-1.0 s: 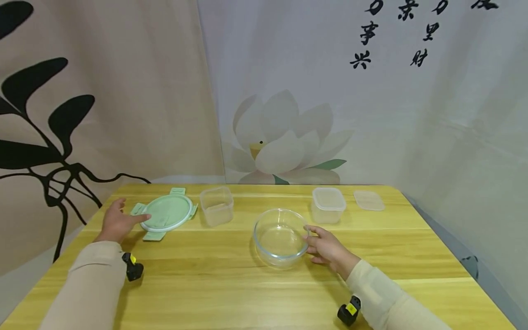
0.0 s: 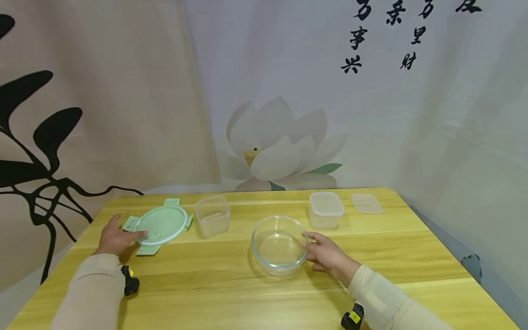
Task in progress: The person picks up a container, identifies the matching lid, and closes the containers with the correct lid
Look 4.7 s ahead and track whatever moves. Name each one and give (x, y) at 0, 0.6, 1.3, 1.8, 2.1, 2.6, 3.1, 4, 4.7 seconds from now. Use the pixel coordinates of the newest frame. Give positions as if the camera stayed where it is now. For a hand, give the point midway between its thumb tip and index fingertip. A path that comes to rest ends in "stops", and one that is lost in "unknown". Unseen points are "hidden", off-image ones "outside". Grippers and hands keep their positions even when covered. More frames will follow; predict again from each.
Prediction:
round green lid with four tabs: (161, 225) (162, 225) (161, 225) (161, 228) (160, 232) (160, 232) (163, 229) (150, 230) (144, 226)
left hand: (128, 223) (132, 223) (130, 225) (126, 223) (123, 223) (125, 223) (128, 223) (113, 222) (99, 224)

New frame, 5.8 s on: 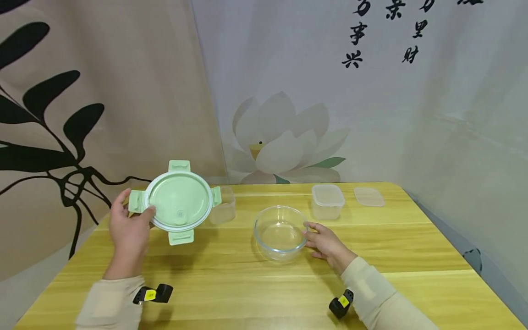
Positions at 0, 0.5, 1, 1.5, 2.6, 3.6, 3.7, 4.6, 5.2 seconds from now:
round green lid with four tabs: (178, 201) (206, 199) (225, 199) (247, 196) (280, 196) (287, 201) (286, 201) (285, 207) (282, 211)
left hand: (137, 198) (166, 194) (186, 193) (211, 185) (257, 197) (264, 200) (263, 199) (259, 217) (257, 220)
right hand: (299, 227) (300, 228) (310, 218) (308, 204) (301, 184) (303, 194) (304, 193) (298, 200) (297, 203)

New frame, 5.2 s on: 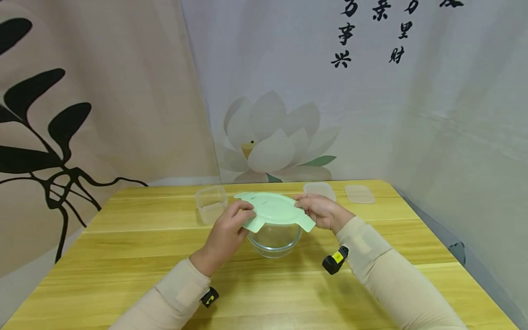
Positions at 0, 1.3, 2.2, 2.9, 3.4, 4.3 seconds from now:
left hand: (248, 219) (236, 207) (242, 209) (244, 208) (246, 206) (246, 216)

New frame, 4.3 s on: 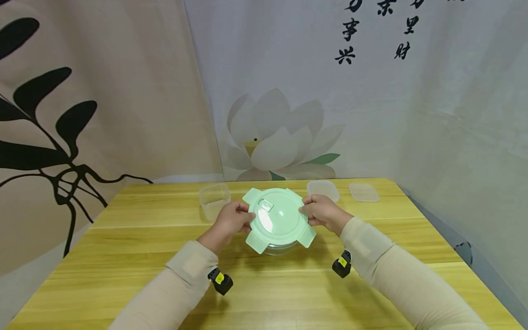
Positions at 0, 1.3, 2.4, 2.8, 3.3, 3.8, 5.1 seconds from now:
left hand: (249, 213) (248, 219) (248, 220) (249, 218) (249, 217) (248, 219) (260, 224)
right hand: (295, 207) (292, 210) (293, 213) (293, 213) (292, 212) (293, 212) (292, 219)

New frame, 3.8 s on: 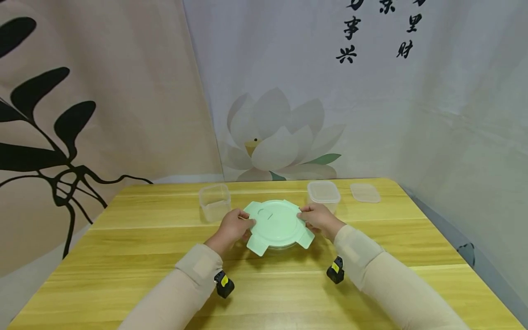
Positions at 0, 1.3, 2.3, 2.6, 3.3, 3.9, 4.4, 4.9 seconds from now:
round clear glass bowl: (279, 250) (279, 250) (278, 249) (278, 249) (279, 249) (281, 248) (287, 247) (291, 246)
left hand: (248, 220) (260, 226) (260, 227) (263, 228) (251, 225) (242, 217) (249, 221) (248, 221)
right hand: (293, 213) (292, 220) (292, 224) (291, 222) (292, 216) (294, 222) (295, 221) (296, 218)

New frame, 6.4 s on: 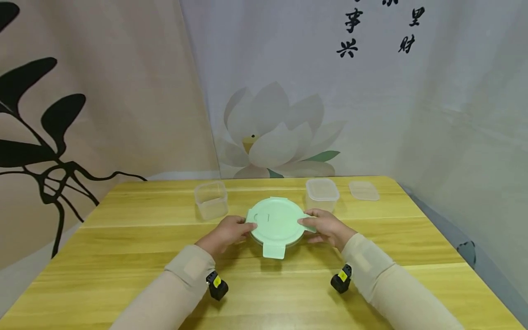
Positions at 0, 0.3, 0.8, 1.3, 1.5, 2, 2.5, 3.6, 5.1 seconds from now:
round clear glass bowl: (289, 245) (289, 245) (289, 245) (289, 245) (288, 247) (291, 247) (270, 253) (271, 255) (278, 255)
left hand: (249, 225) (250, 225) (248, 222) (251, 214) (252, 214) (251, 220) (249, 228) (254, 221) (253, 219)

